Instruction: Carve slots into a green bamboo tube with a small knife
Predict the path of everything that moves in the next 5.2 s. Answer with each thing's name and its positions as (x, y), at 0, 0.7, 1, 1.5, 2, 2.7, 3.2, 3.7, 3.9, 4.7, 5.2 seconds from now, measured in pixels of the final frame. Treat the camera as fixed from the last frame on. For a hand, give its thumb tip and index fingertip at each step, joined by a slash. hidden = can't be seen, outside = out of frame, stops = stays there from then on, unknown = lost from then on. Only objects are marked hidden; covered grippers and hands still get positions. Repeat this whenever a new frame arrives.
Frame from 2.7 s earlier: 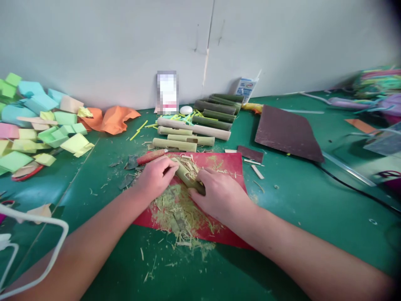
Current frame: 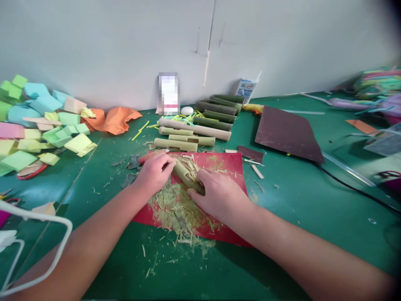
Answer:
left hand: (178, 168)/(178, 172) (182, 174)/(184, 176) (178, 167)/(179, 169) (186, 177)/(187, 179) (181, 174)/(184, 171) (181, 172)/(184, 168) (175, 166)/(177, 162) (179, 174)/(184, 174) (178, 175)/(182, 175) (182, 175)/(186, 172) (180, 176)/(186, 173)

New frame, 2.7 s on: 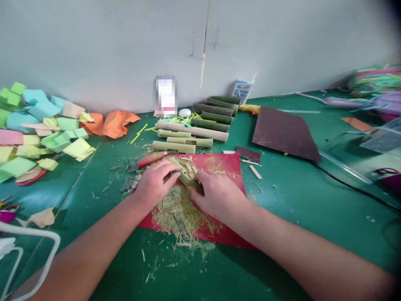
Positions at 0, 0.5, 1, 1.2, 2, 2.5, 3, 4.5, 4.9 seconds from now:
left hand: (179, 173)/(183, 169) (173, 167)/(175, 163) (177, 175)/(182, 175) (177, 176)/(181, 176) (181, 176)/(184, 173) (178, 177)/(184, 174) (179, 178)/(185, 173) (180, 178)/(184, 174) (181, 173)/(181, 175)

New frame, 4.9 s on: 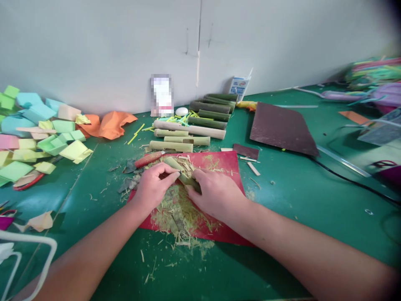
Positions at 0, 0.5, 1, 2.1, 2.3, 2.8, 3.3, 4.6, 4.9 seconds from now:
left hand: (178, 172)/(179, 174) (179, 174)/(179, 170) (179, 174)/(179, 170) (179, 176)/(184, 170) (177, 177)/(186, 169) (179, 175)/(182, 169) (178, 175)/(183, 172) (180, 179)/(185, 177) (181, 180)/(185, 180)

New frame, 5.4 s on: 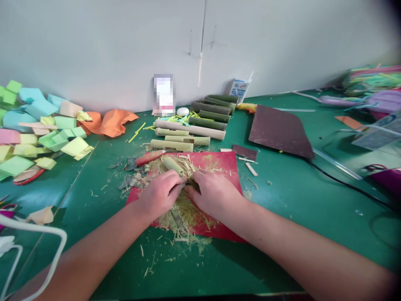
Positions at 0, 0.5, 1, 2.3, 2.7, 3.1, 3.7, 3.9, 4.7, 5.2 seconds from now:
small dark sandpaper scrap: (187, 181) hidden hidden hidden hidden hidden (167, 161) (168, 159) (185, 177) (184, 175)
left hand: (180, 180)/(185, 179) (179, 180)/(184, 178) (179, 179)/(183, 178) (179, 177)/(183, 176) (176, 173)/(179, 173) (172, 169)/(173, 171) (166, 161)/(166, 162) (167, 161)/(166, 165) (182, 179)/(186, 175) (181, 177)/(185, 174)
right hand: (190, 185)/(194, 185) (190, 185)/(196, 187) (191, 185)/(196, 187) (190, 187)/(196, 187) (191, 186)/(196, 187) (191, 187)/(196, 187) (190, 186)/(197, 186) (190, 185)/(197, 184) (187, 180)/(189, 186) (185, 179)/(185, 183)

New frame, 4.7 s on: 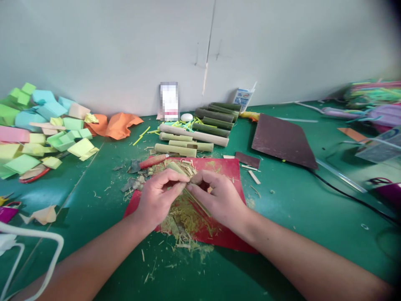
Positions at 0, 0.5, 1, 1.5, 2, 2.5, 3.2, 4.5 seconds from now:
small dark sandpaper scrap: (189, 182) (188, 181) (188, 182) (175, 171) hidden hidden hidden hidden
left hand: (185, 184)/(190, 181) (184, 183)/(189, 179) (186, 184)/(185, 183) (175, 172)/(176, 169) (178, 174)/(180, 173) (178, 173)/(178, 177) stops
right hand: (191, 185)/(192, 192) (189, 185)/(189, 188) (192, 183)/(191, 186) (192, 195)/(199, 191) (192, 195)/(198, 191) stops

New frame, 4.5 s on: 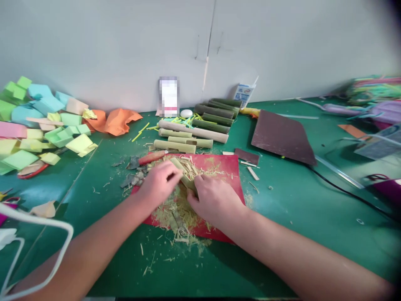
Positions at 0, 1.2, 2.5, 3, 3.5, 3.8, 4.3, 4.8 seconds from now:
left hand: (180, 169)/(179, 174) (178, 167)/(178, 172) (177, 168)/(181, 167) (180, 170)/(182, 171) (177, 168)/(180, 169) (173, 164)/(177, 164) (172, 164)/(174, 163) (170, 163)/(171, 161)

